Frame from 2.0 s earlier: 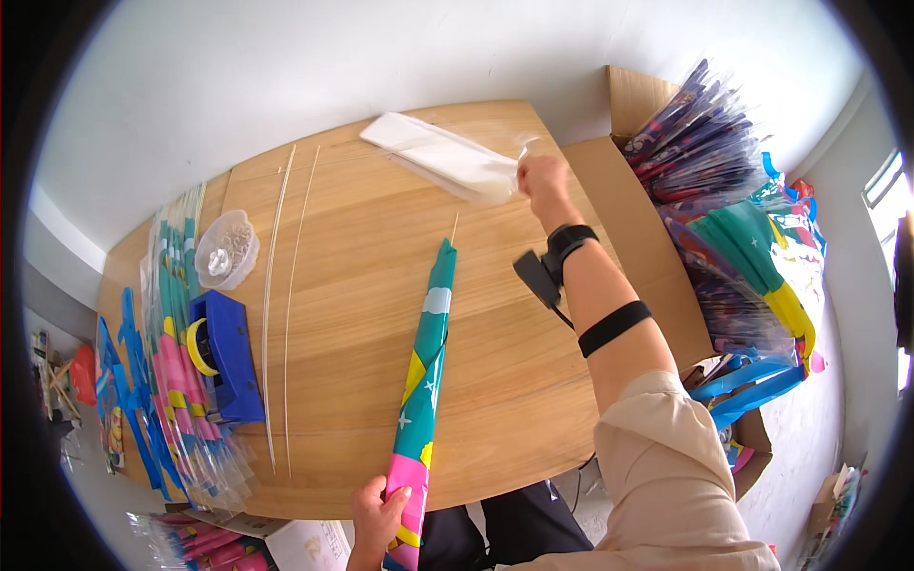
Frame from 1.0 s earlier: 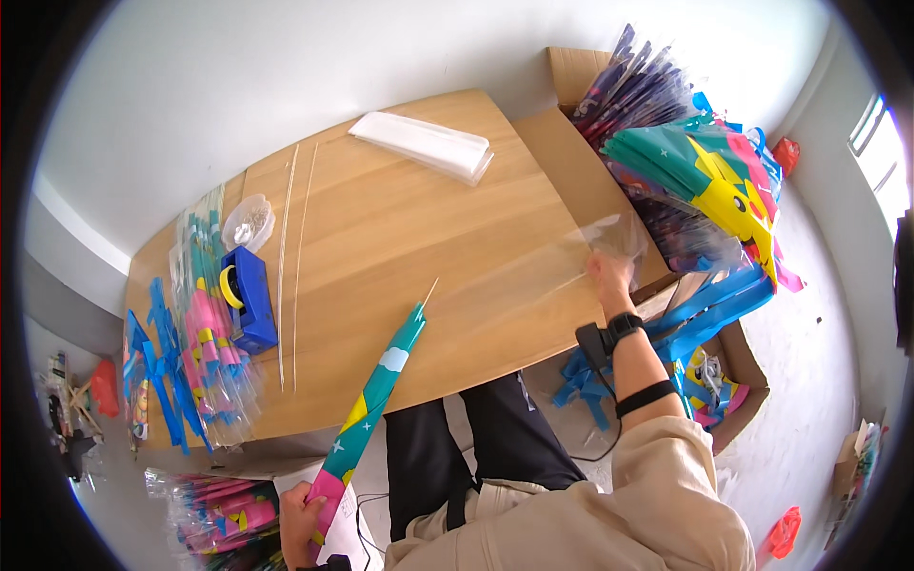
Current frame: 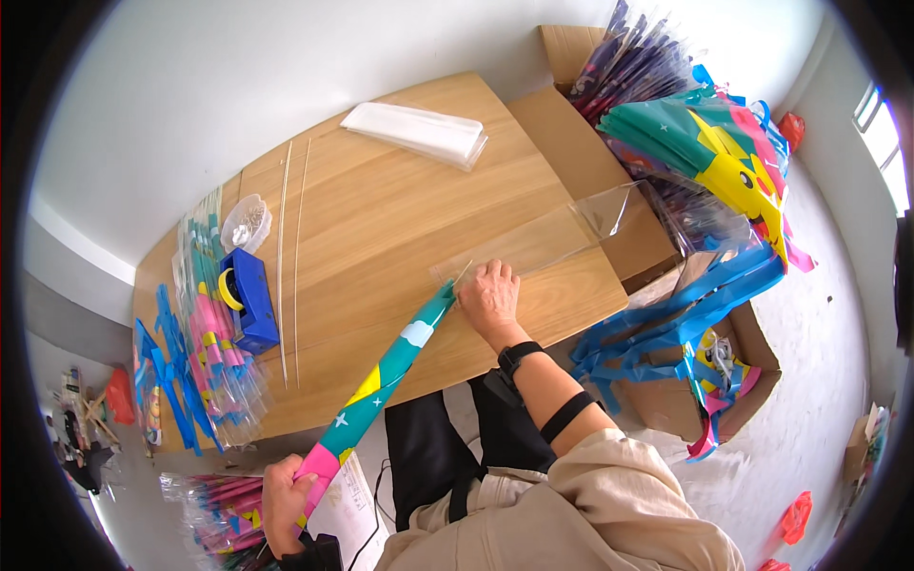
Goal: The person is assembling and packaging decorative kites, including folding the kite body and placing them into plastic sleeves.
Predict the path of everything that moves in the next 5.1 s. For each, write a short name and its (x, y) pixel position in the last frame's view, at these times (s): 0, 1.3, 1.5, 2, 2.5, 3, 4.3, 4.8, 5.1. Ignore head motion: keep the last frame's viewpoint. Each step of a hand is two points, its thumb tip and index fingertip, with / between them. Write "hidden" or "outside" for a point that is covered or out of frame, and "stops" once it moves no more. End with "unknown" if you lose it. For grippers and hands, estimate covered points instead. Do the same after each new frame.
rolled teal and pink kite: (371, 394) (383, 432) (386, 427) (392, 435) (391, 439) (373, 453) (431, 398) (340, 300) (379, 310)
clear plastic sleeve: (543, 240) (548, 274) (548, 283) (553, 281) (554, 279) (540, 287) (504, 303) (323, 241) (369, 266)
left hand: (315, 480)/(307, 474) (320, 510)/(313, 504) (324, 509)/(317, 502) (328, 508)/(322, 502) (325, 513)/(319, 508) (308, 530)/(304, 523) (373, 482)/(364, 477) (356, 352)/(347, 356) (392, 370)/(377, 362)
right hand: (466, 289)/(480, 275) (479, 322)/(483, 316) (477, 329)/(480, 325) (492, 329)/(498, 328) (501, 325)/(506, 321) (489, 340)/(489, 321) (412, 444)/(408, 431) (357, 355)/(360, 343) (396, 347)/(397, 339)

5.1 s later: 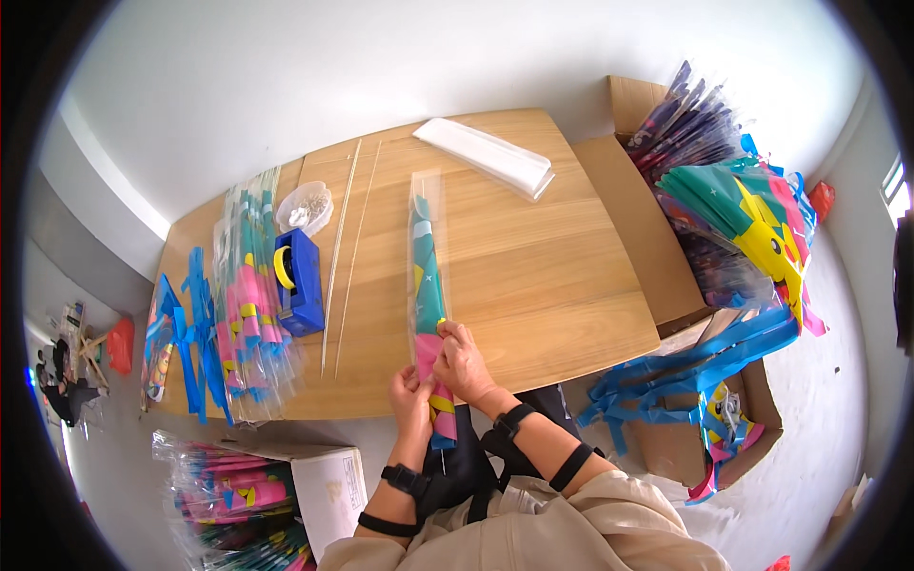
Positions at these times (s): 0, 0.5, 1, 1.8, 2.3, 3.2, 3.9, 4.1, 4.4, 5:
rolled teal and pink kite: (430, 317) (417, 313) (430, 310) (420, 276) (421, 251) stops
clear plastic sleeve: (427, 274) (416, 288) (428, 294) (421, 279) (424, 262) stops
left hand: (431, 376)/(416, 367) (440, 449)/(445, 442) (460, 452)/(462, 437) (446, 411)/(424, 394) (427, 373)/(426, 369) (431, 380)/(428, 384) (425, 386)/(439, 366) (424, 396)/(439, 371) (438, 401)/(436, 380) (432, 377)/(425, 378)
right hand: (441, 354)/(444, 347) (426, 345)/(431, 343) (449, 363)/(448, 350) (449, 391)/(448, 373) (462, 375)/(459, 368) (455, 389)/(462, 387) (507, 375)/(486, 359) (473, 368)/(452, 358) (494, 381)/(477, 366) (471, 366)/(478, 365)

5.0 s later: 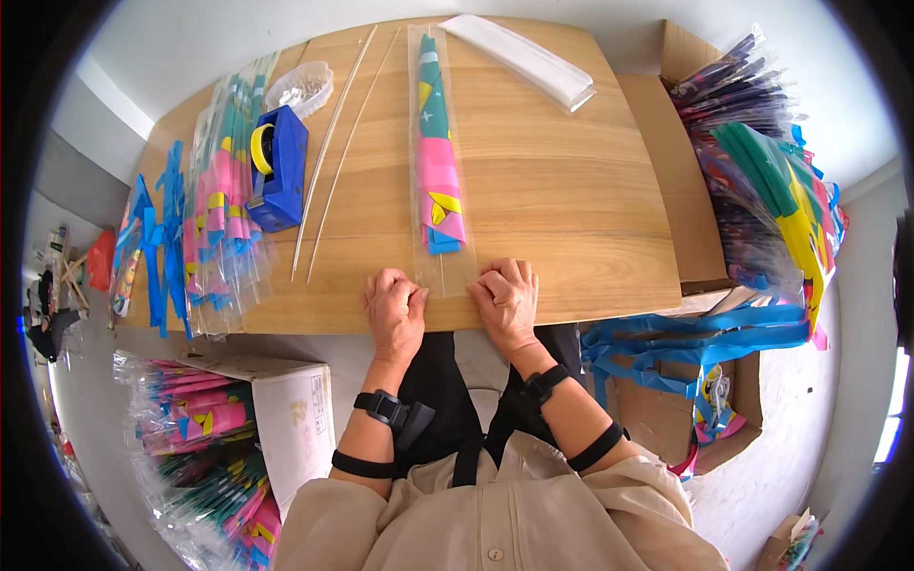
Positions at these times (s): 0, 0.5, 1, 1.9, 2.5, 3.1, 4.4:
rolled teal and pink kite: (437, 146) (437, 144) (436, 141) (206, 148) (208, 185) stops
clear plastic sleeve: (437, 157) (437, 155) (437, 151) (205, 160) (205, 197) stops
left hand: (425, 293)/(417, 294) (423, 291)/(412, 282) (440, 309)/(410, 266) (204, 246)/(194, 236) (461, 378)/(475, 320) (489, 429)/(514, 388) (476, 426)/(496, 369)
right hand: (473, 287)/(482, 287) (475, 289)/(484, 268) (447, 339)/(475, 267) (452, 326)/(469, 268) (506, 320)/(487, 312) (538, 397)/(513, 407) (525, 381)/(498, 388)

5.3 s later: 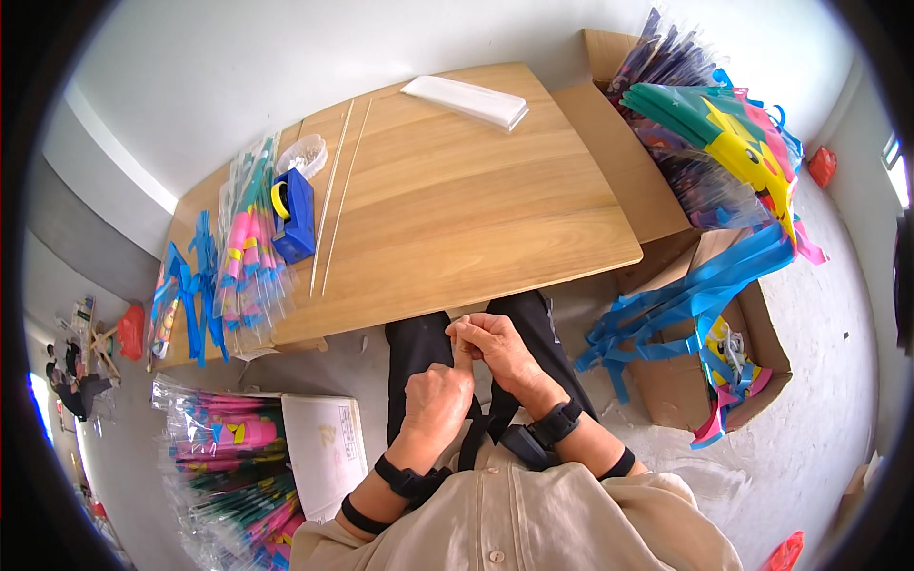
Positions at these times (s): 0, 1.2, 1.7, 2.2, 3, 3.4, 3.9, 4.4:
left hand: (452, 377)/(455, 343) (456, 360)/(465, 309) (481, 372)/(461, 307) (491, 373)/(466, 309) (497, 362)/(467, 308) (499, 350)/(474, 304) (480, 336)/(472, 301) (450, 317)/(478, 296)
right hand: (458, 323)/(447, 335) (492, 300)/(471, 311) (476, 311)/(462, 314) (477, 311)/(464, 318) (480, 309)/(466, 322) (484, 303)/(470, 318) (480, 297)/(464, 311) (488, 297)/(469, 303)

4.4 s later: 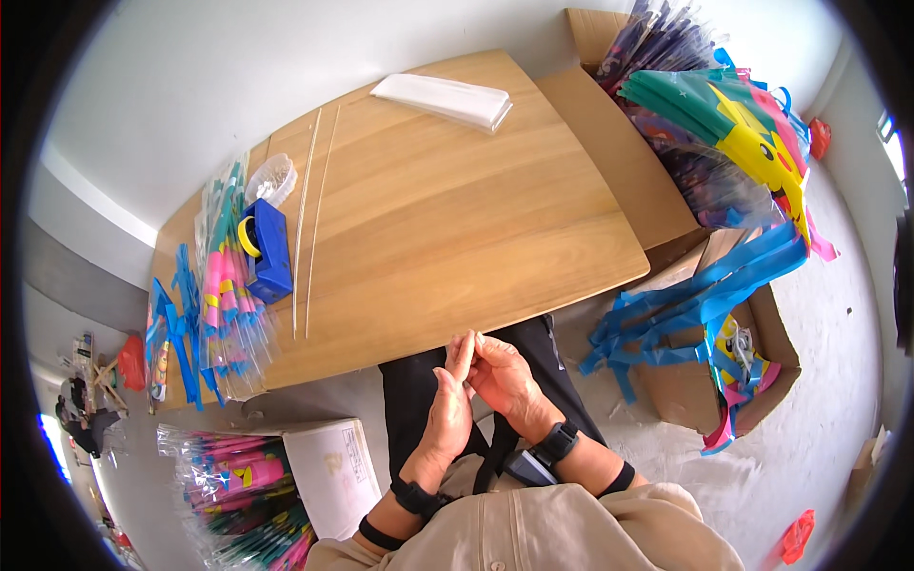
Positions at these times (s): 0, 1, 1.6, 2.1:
left hand: (440, 370)/(470, 333) (463, 390)/(466, 338) (460, 392)/(494, 373) (466, 401)/(503, 381)
right hand: (481, 333)/(461, 342) (479, 332)/(463, 348) (487, 373)/(491, 382) (490, 387)/(497, 388)

